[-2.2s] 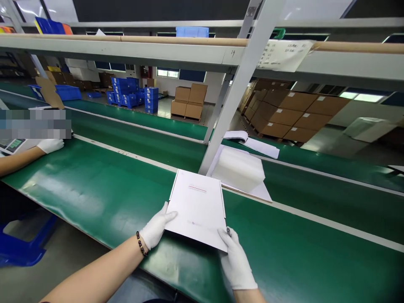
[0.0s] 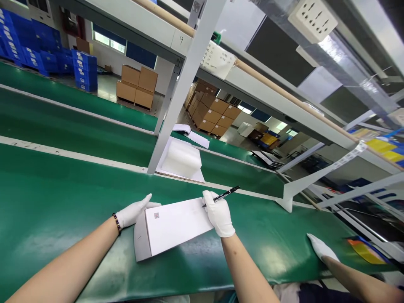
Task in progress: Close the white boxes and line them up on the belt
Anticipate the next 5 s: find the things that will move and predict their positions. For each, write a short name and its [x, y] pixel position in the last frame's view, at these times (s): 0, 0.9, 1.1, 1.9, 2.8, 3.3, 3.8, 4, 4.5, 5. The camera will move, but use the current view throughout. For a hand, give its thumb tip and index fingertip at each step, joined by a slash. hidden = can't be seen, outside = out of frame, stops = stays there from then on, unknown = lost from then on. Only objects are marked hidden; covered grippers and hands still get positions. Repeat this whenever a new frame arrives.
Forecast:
white cardboard box: [174, 227] [180, 221] [182, 220] [271, 225] [271, 225] [271, 225] [271, 225] hidden hidden hidden
black marker pen: [222, 196] [202, 246] [145, 245] [192, 162] [180, 198] [172, 224] [179, 216] [183, 222] [185, 224] [188, 222]
white foam sheet: hidden hidden hidden [179, 155] [168, 181] [161, 199] [166, 190] [169, 197] [170, 199] [175, 197]
right hand: [203, 189]/[207, 204] [192, 209]/[185, 203] [154, 229]/[150, 219] [189, 158]/[193, 155] unknown

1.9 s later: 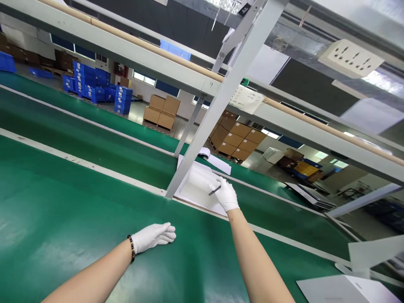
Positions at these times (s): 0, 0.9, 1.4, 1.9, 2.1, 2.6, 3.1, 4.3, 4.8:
black marker pen: [215, 190] [201, 232] [190, 264] [198, 255] [202, 264] [205, 268] [208, 266] hidden hidden
white foam sheet: [201, 181] [188, 209] [179, 229] [185, 219] [188, 228] [189, 231] [194, 229] hidden hidden
white cardboard box: hidden outside outside outside outside outside outside outside [0, 179]
left hand: [171, 222]/[176, 231] [166, 233]/[164, 214] [128, 235]/[121, 217] [63, 245]/[51, 228] [60, 244]/[49, 229] [51, 241]/[49, 232] [59, 244]/[54, 228] [68, 214]/[68, 214] [8, 202]/outside

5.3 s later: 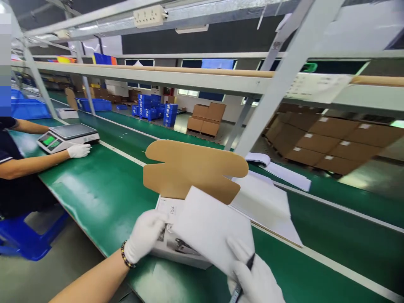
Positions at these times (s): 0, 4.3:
white cardboard box: [180, 234] [222, 225]

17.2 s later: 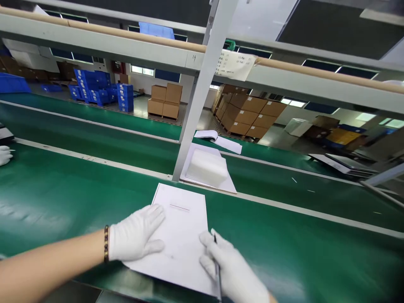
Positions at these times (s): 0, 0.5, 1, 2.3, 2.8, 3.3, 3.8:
black marker pen: hidden [211, 234] [194, 227] [258, 224] [235, 198] [234, 199] [162, 243]
white cardboard box: [177, 236] [174, 217] [175, 196] [187, 236] [187, 242] [188, 242] [199, 228]

